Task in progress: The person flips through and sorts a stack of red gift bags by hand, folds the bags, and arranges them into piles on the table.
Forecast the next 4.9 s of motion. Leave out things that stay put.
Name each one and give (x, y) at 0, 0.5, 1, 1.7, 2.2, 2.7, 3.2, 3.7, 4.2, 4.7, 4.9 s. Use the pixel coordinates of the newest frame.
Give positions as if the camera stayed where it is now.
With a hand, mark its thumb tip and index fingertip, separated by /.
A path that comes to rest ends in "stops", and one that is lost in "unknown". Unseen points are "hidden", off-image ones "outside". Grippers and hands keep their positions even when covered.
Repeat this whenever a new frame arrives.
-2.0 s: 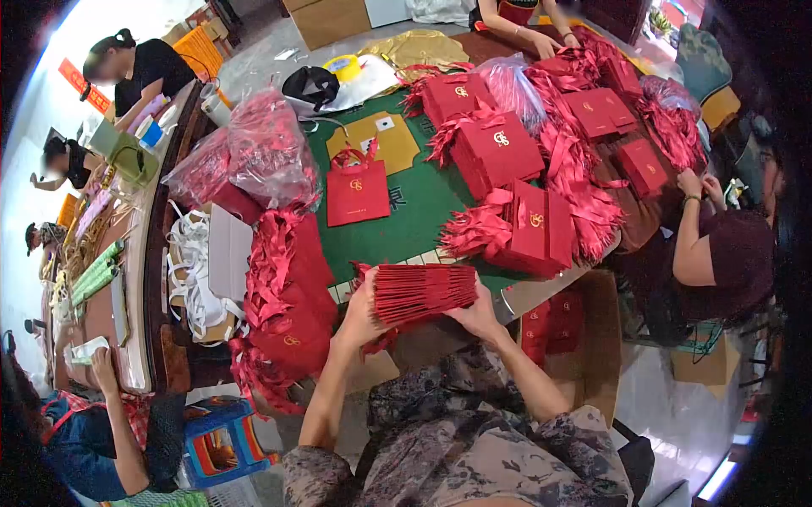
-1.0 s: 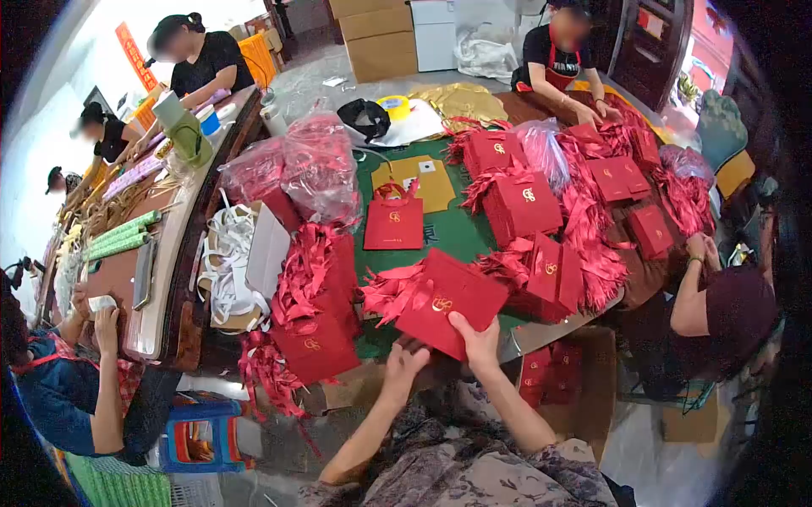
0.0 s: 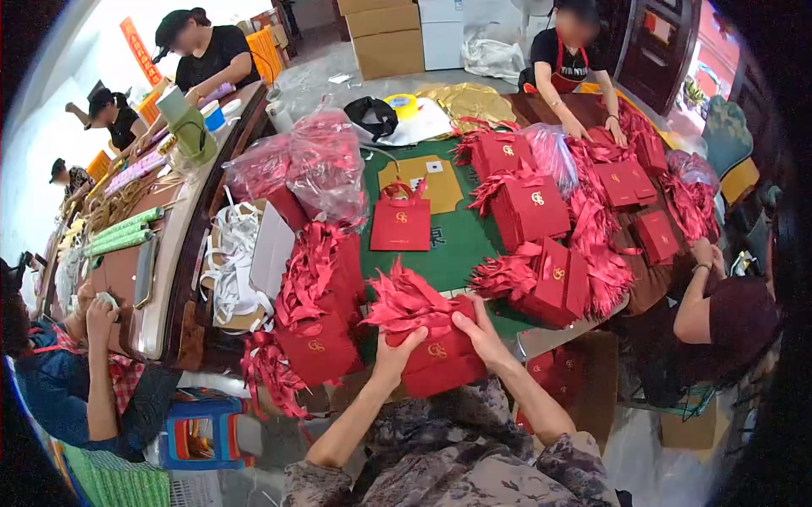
stack of red gift bags with ribbon handles: (434, 345) (442, 325) (448, 313) (434, 297) (451, 299) (485, 292) (452, 324) (443, 333) (444, 331) (447, 329) (450, 325)
left hand: (424, 330)/(408, 311) (430, 297)/(416, 276) (436, 279)/(421, 262) (418, 264)/(404, 251) (409, 258)/(430, 260) (409, 250)/(445, 257) (431, 307)/(420, 288) (428, 318)/(410, 304) (431, 318)/(409, 304) (420, 307)/(414, 300) (415, 301)/(415, 293)
right hand: (456, 311)/(458, 295) (459, 287)/(463, 283) (468, 271)/(470, 271) (452, 290)/(454, 271) (476, 298)/(462, 293) (485, 296)/(462, 300) (474, 315)/(466, 303) (466, 320)/(465, 312) (478, 314)/(475, 305) stops

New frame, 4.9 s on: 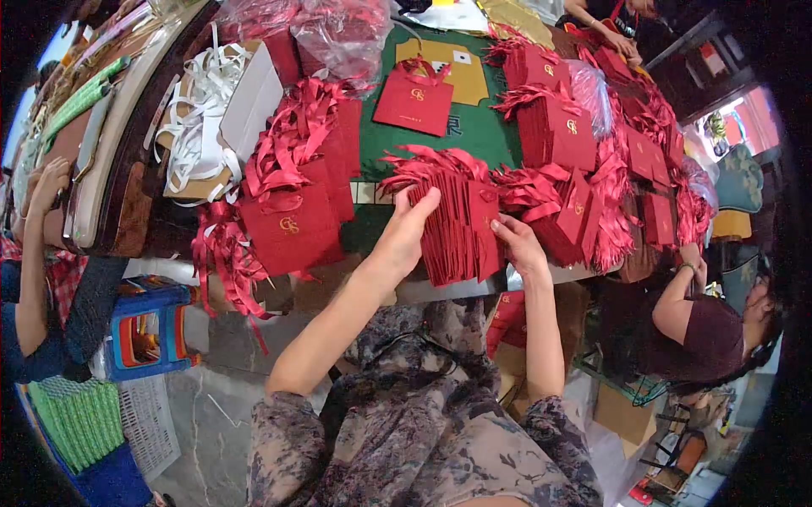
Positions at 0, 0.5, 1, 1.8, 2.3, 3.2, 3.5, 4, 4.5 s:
stack of red gift bags with ribbon handles: (457, 228) (462, 223) (452, 229) (447, 235) (463, 233) (463, 243) (464, 240) (472, 241) (472, 240)
left hand: (431, 188)/(427, 180) (475, 203)/(437, 175) (455, 219)/(416, 186) (403, 266)/(359, 236) (468, 233)/(447, 157) (463, 227)/(455, 191) (460, 224)/(452, 191) stops
right hand: (493, 221)/(488, 214) (493, 221)/(486, 215) (482, 221)/(483, 210) (465, 271)/(482, 235) (462, 287)/(480, 232) (454, 300)/(493, 239) (452, 295)/(492, 238) (519, 279)/(521, 246) (512, 252)/(514, 236)

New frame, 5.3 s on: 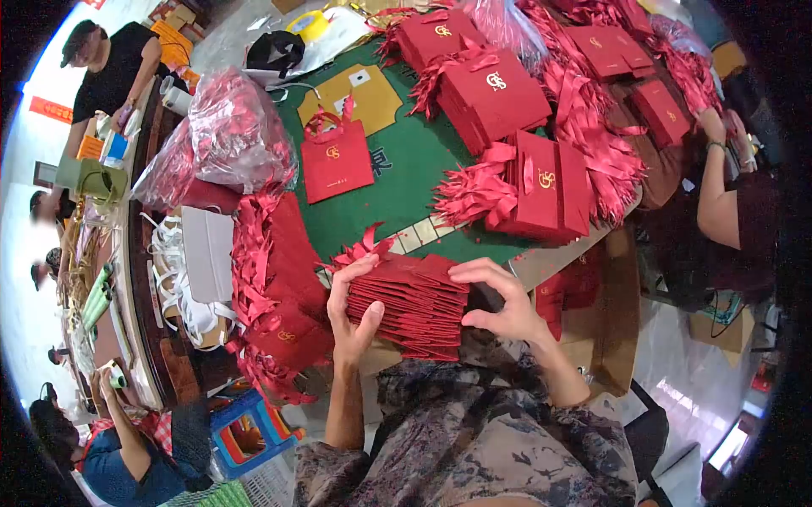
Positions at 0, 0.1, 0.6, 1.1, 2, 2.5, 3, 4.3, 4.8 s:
stack of red gift bags with ribbon handles: (410, 305) (410, 306) (408, 307) (410, 306) (406, 267) (379, 276) (408, 299) stops
left hand: (383, 303)/(368, 265) (383, 304)/(368, 266) (381, 303)/(368, 266) (375, 300)/(369, 264) (365, 304)/(362, 292) (372, 307)/(367, 300) (369, 307)/(337, 266) (374, 305)/(372, 284) (372, 304)/(360, 258)
right hand: (459, 324)/(456, 280) (461, 326)/(455, 280) (462, 323)/(455, 280) (464, 310)/(459, 284) (461, 215)/(462, 187) (418, 237)/(408, 233) (457, 271)/(448, 271) (433, 348)/(442, 291) (414, 341)/(445, 275)

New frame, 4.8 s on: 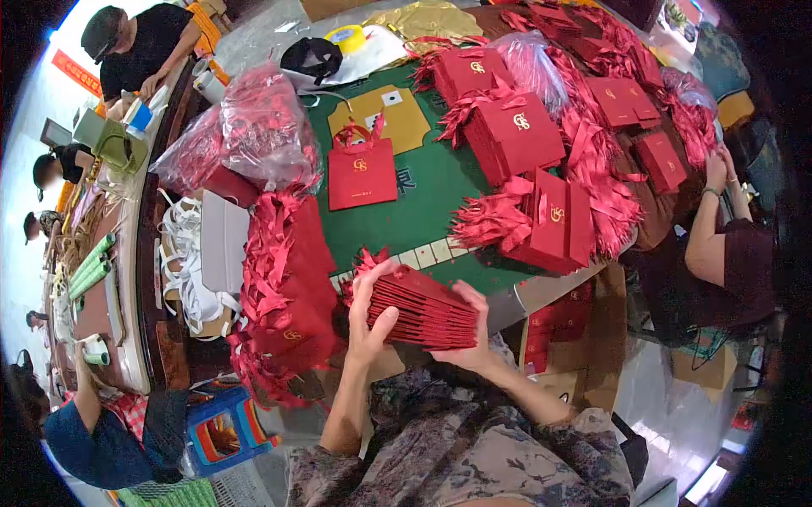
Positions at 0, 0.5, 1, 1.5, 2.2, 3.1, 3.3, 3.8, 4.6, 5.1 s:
right hand: (424, 350)/(462, 290) (419, 352)/(477, 290) (428, 351)/(466, 324) (422, 349)/(479, 312) (423, 358)/(477, 329) (432, 362)/(470, 338) (434, 362)/(469, 343) stops

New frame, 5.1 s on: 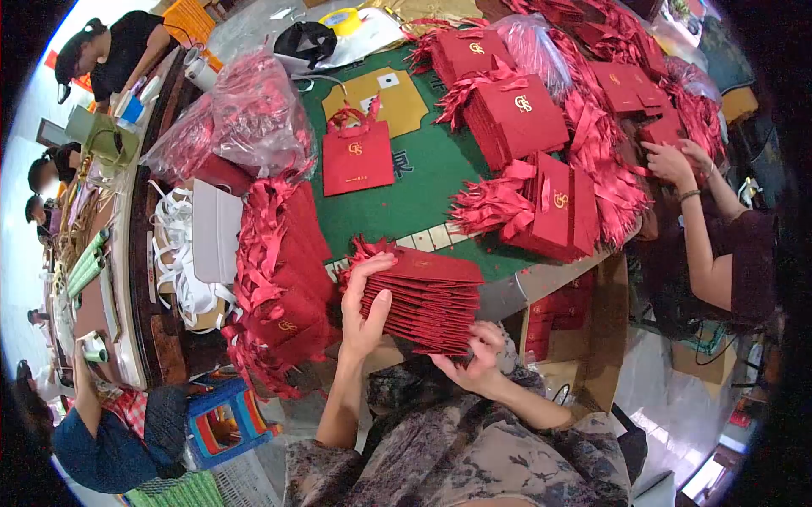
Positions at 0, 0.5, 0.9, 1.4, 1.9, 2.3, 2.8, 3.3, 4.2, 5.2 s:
stack of red gift bags with ribbon handles: (424, 299) (425, 300) (424, 300) (419, 298) (421, 300) (409, 310) (416, 316) (401, 330) (409, 300) (387, 127)
left hand: (386, 291)/(389, 264) (388, 291)/(389, 264) (386, 292)/(388, 266) (380, 285)/(385, 272) (374, 279)/(386, 274) (344, 278)/(370, 283) (376, 365)/(365, 339) (356, 340)/(365, 314) (388, 279)/(365, 254) (345, 85)/(353, 89)
right hand: (431, 357)/(471, 336) (431, 357)/(463, 342) (427, 350)/(493, 313) (424, 325)/(458, 286) (427, 325)/(448, 290) (417, 330)/(440, 297) (426, 334)/(459, 302) (415, 343)/(439, 309) (425, 249)/(434, 232) (385, 69)/(403, 74)

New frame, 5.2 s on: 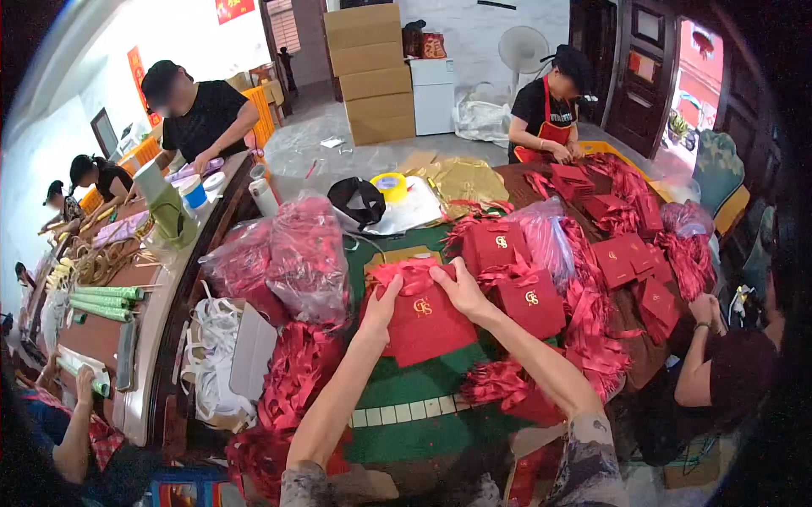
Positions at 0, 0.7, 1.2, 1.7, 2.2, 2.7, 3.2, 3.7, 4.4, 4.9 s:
stack of red gift bags with ribbon handles: (422, 314) (428, 256) (430, 263) (428, 262) (427, 265) (426, 267) (429, 266) (431, 261) stops
single red gift bag with gold logo: (392, 327) (392, 327) (392, 327) (392, 327) (392, 327) (392, 327) (392, 327) (392, 327) (394, 327) (387, 355)
left hand: (397, 273)/(400, 273) (409, 227)/(402, 233) (411, 239)/(396, 245) (421, 234)/(403, 242) (424, 255)/(426, 241) (424, 257)/(425, 243) (426, 258)/(425, 241) (425, 247)/(425, 228) (389, 316)/(400, 295) (299, 468)/(296, 455)
right hand: (431, 268)/(442, 269) (440, 251)/(450, 251) (443, 257)/(456, 255) (431, 267)/(435, 248) (427, 270)/(435, 252) (429, 262)/(435, 241) (428, 261)/(434, 240) (432, 252)/(436, 227) (389, 353)/(394, 323) (393, 398)/(394, 364)

